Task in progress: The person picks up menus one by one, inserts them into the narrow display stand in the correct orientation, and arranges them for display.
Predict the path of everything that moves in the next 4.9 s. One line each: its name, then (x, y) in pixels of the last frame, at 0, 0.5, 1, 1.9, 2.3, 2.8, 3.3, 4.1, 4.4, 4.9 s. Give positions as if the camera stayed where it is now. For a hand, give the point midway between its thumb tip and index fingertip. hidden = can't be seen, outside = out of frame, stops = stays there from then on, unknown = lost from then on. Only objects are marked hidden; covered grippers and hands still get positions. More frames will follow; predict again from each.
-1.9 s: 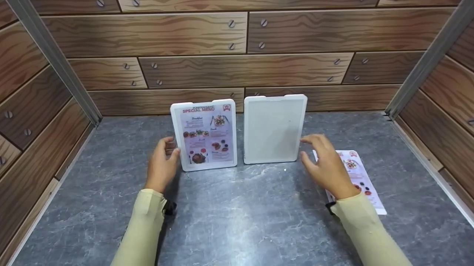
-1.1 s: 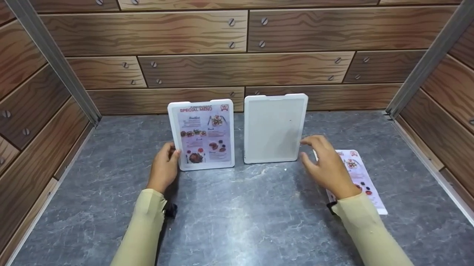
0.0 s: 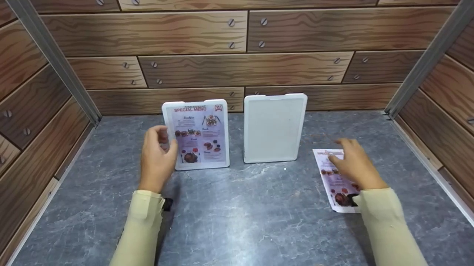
lilac special menu sheet: (346, 180) (345, 180) (345, 180) (343, 179) (341, 179) (336, 180) (330, 173) (332, 166) (334, 160) (336, 150)
left hand: (181, 139) (231, 153) (267, 170) (270, 175) (271, 177) (271, 178) (271, 178) (269, 179) (268, 178) (262, 171)
right hand: (335, 152) (354, 164) (359, 174) (351, 178) (348, 176) (351, 173) (351, 163) (354, 152) (358, 145) (362, 137)

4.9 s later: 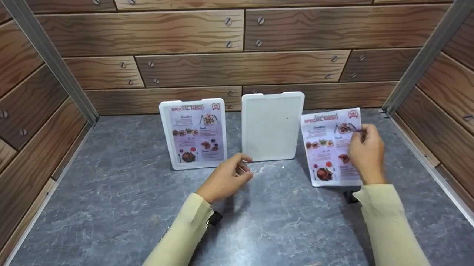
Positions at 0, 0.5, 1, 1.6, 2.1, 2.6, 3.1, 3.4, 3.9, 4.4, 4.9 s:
lilac special menu sheet: (333, 148) (313, 149) (274, 158) (264, 166) (260, 164) (264, 159) (265, 158) (269, 152) (268, 153) (273, 150) (277, 148)
left hand: (260, 170) (257, 166) (256, 162) (255, 161) (253, 158) (252, 162) (249, 166) (252, 170) (250, 171) (254, 180) (254, 183)
right hand: (359, 134) (337, 134) (301, 148) (291, 155) (286, 160) (288, 157) (291, 155) (295, 151) (294, 151) (298, 147) (302, 145)

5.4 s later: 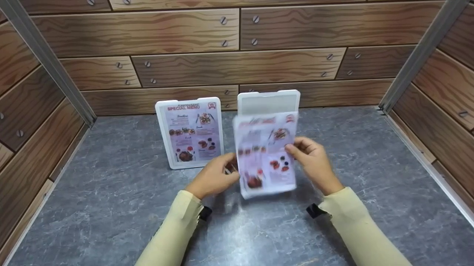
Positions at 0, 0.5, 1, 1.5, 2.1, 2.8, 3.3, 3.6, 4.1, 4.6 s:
lilac special menu sheet: (266, 155) (264, 157) (259, 172) (263, 166) (269, 164) (264, 158) (264, 155) (260, 148) (258, 151) (266, 146)
left hand: (249, 172) (252, 169) (252, 164) (255, 172) (252, 177) (248, 166) (252, 170) (247, 167) (242, 163) (247, 166)

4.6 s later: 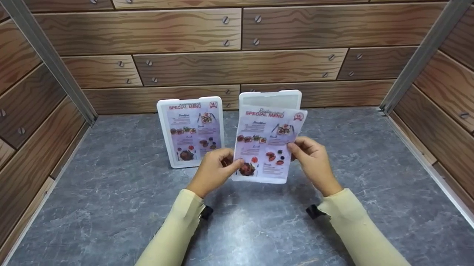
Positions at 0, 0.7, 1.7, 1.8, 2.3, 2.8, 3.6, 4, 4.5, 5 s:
lilac special menu sheet: (267, 146) (262, 150) (262, 153) (262, 153) (263, 153) (260, 161) (263, 148) stops

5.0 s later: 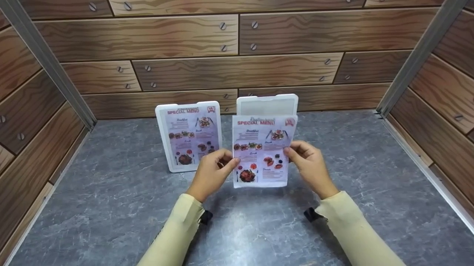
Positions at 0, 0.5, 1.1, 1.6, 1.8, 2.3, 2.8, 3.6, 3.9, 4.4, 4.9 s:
lilac special menu sheet: (262, 151) (261, 151) (263, 150) (267, 139) (266, 130) (270, 115) (273, 102) (272, 96) (279, 76) (283, 66) (281, 62)
left hand: (245, 164) (243, 162) (246, 163) (250, 156) (251, 148) (254, 136) (258, 143) (256, 135) (255, 116) (260, 96) (259, 93)
right hand: (289, 152) (289, 152) (290, 151) (292, 137) (292, 134) (295, 133) (297, 123) (302, 107) (306, 90) (315, 65) (307, 51)

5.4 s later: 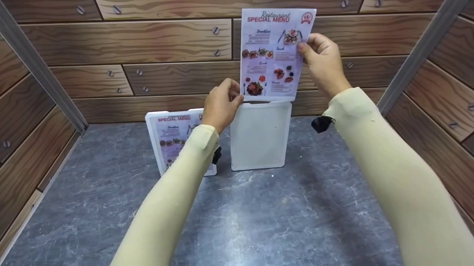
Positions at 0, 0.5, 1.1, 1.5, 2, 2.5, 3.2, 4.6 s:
right hand: (301, 51) (302, 50) (301, 49) (302, 48) (303, 51) (304, 53) (303, 60) (302, 64)

